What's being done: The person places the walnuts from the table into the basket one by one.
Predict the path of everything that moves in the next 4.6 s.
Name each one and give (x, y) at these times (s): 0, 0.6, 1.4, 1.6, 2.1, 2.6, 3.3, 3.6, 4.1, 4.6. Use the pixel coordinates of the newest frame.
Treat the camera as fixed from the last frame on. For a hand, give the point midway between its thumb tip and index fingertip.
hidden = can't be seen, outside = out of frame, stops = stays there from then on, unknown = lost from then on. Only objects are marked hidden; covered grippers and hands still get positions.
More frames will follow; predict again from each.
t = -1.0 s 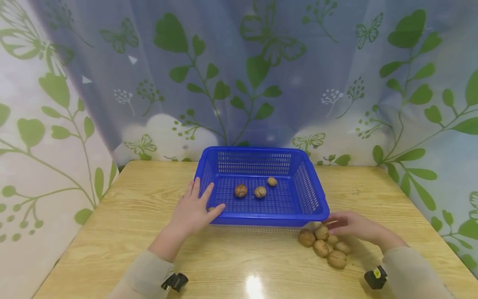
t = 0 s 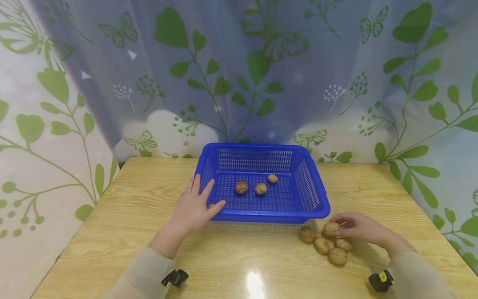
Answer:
light tan oval walnut: (331, 228) (343, 222) (346, 188) (339, 186) (314, 173) (287, 153) (279, 157) (275, 163) (262, 188) (262, 188)
right hand: (327, 223) (340, 215) (344, 183) (337, 182) (312, 171) (286, 152) (277, 158) (275, 164) (275, 164) (285, 156)

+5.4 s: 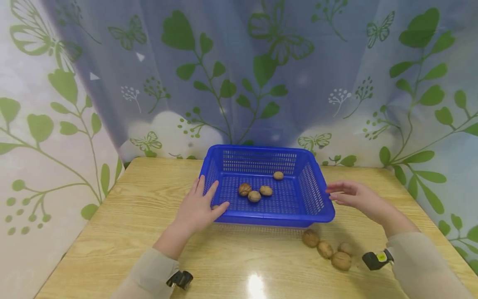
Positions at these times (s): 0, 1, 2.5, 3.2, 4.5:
pale round walnut: (346, 249) (346, 249) (356, 229) (350, 218) (296, 173)
right hand: (325, 189) (346, 232) (351, 221) (346, 210) (290, 171)

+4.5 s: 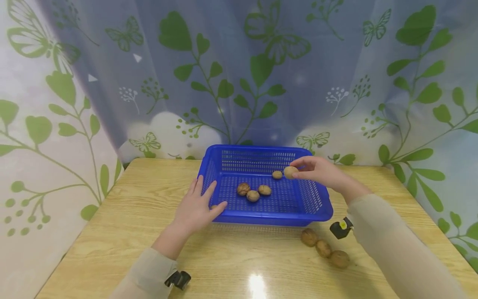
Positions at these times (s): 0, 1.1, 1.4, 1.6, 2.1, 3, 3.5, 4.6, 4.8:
pale round walnut: (291, 172) (264, 162) (263, 168) (253, 178) stops
right hand: (288, 170) (266, 162) (265, 167) (266, 167) (277, 156) (306, 184) (319, 204) (309, 229) (305, 231)

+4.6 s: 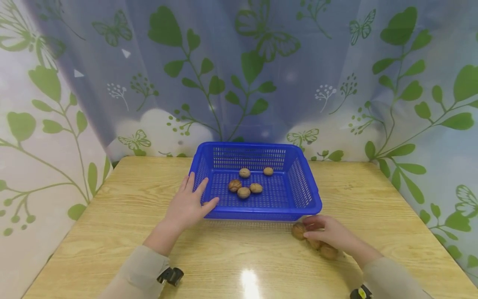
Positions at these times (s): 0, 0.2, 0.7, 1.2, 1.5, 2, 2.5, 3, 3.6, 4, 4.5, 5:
dark brown round walnut: (299, 231) (299, 231) (301, 240) (306, 235) (311, 230) (316, 207) (296, 192) (276, 178) (262, 161) (252, 153) stops
right hand: (300, 223) (296, 226) (298, 233) (302, 230) (307, 225) (313, 204) (293, 190) (276, 177) (263, 163) (256, 155) stops

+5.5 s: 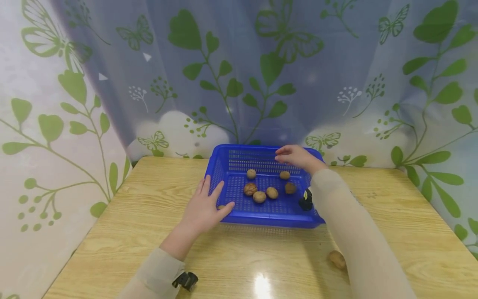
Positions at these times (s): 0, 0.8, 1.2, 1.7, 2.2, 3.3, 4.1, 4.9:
large brown oval walnut: (355, 272) (355, 272) (355, 272) (355, 272) (355, 272) (355, 272) (355, 271) (359, 244)
right hand: (274, 155) (286, 151) (291, 158) (304, 177) (322, 196) (347, 250) (346, 264) (347, 236)

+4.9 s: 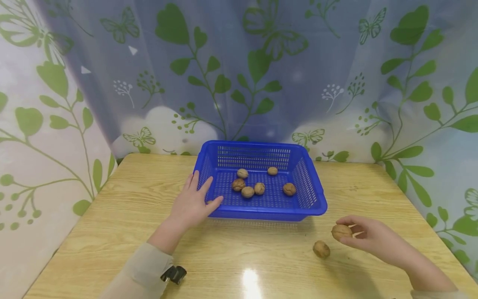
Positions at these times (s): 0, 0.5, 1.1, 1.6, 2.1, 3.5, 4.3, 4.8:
large brown oval walnut: (341, 233) (328, 217) (308, 196) (291, 183) (280, 169) (256, 178) stops
right hand: (331, 226) (319, 210) (302, 193) (285, 181) (275, 168) (261, 163) (290, 160) (319, 196)

